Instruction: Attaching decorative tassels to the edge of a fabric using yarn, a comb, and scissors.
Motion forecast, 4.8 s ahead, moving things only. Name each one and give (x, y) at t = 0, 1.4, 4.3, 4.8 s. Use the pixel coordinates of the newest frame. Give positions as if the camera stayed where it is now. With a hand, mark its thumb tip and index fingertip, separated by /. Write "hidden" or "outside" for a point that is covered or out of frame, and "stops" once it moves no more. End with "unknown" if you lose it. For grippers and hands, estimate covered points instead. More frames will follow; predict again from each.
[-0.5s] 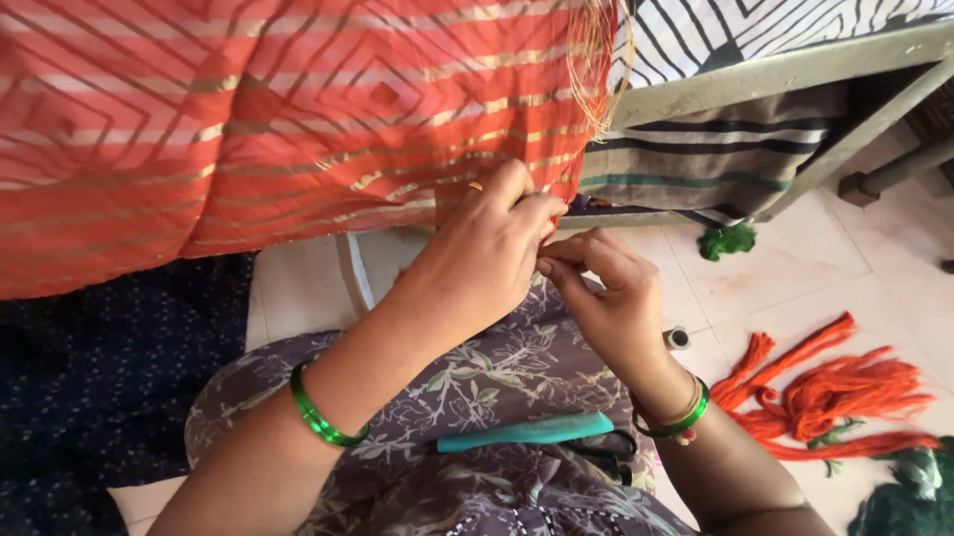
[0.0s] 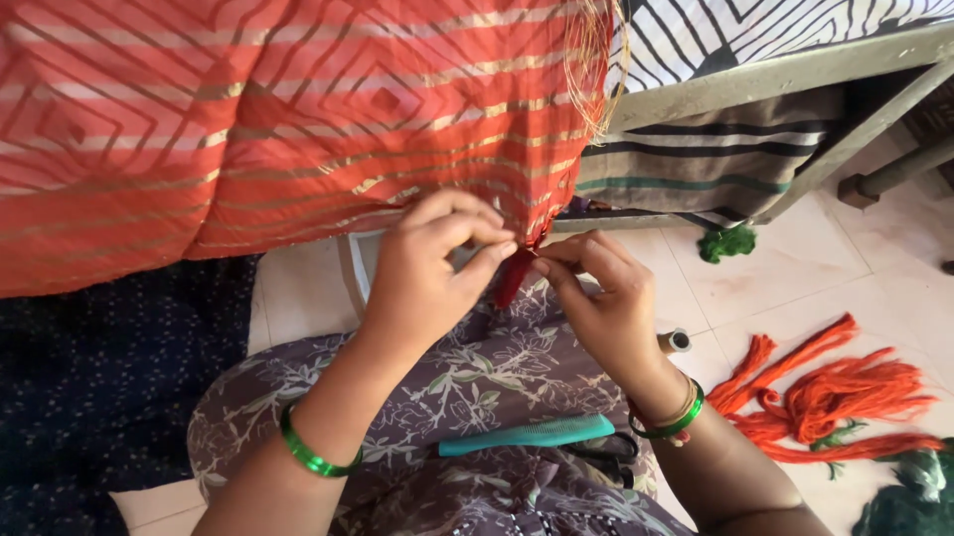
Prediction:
left hand: (509, 245)/(500, 239) (528, 258)/(524, 249) (543, 262)/(537, 256) (510, 256)/(508, 247)
right hand: (540, 266)/(544, 255) (711, 165)/(719, 145) unknown

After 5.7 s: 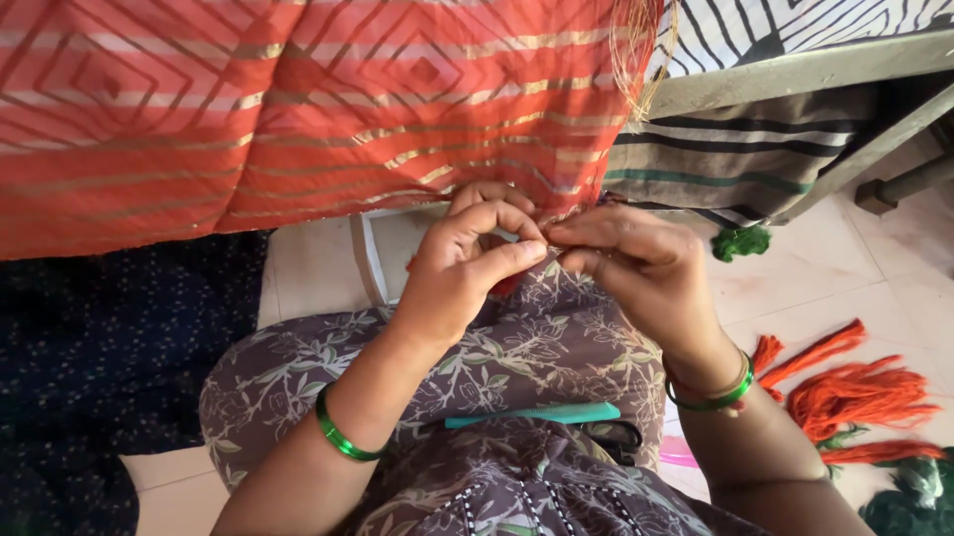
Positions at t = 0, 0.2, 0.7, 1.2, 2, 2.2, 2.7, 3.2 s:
black-handled scissors: (607, 436) (607, 436) (607, 436) (607, 436) (646, 446) (679, 451) (651, 329) (683, 305)
red yarn tassel: (510, 280) (516, 293) (545, 271) (547, 236) (543, 202) (529, 236) (531, 255) (520, 226)
left hand: (537, 251)/(533, 246) (550, 260)/(546, 252) (526, 226)/(518, 233) (542, 256)/(540, 254) (538, 208)/(532, 212) (535, 207)/(530, 201) (515, 225)/(509, 228) (519, 185)/(511, 157)
right hand: (568, 256)/(563, 235) (569, 264)/(569, 248) (587, 244)/(599, 243) (563, 311)/(559, 306) (682, 485)/(671, 454) (723, 505)/(710, 491) (690, 397)/(684, 387) (704, 369)/(714, 353)

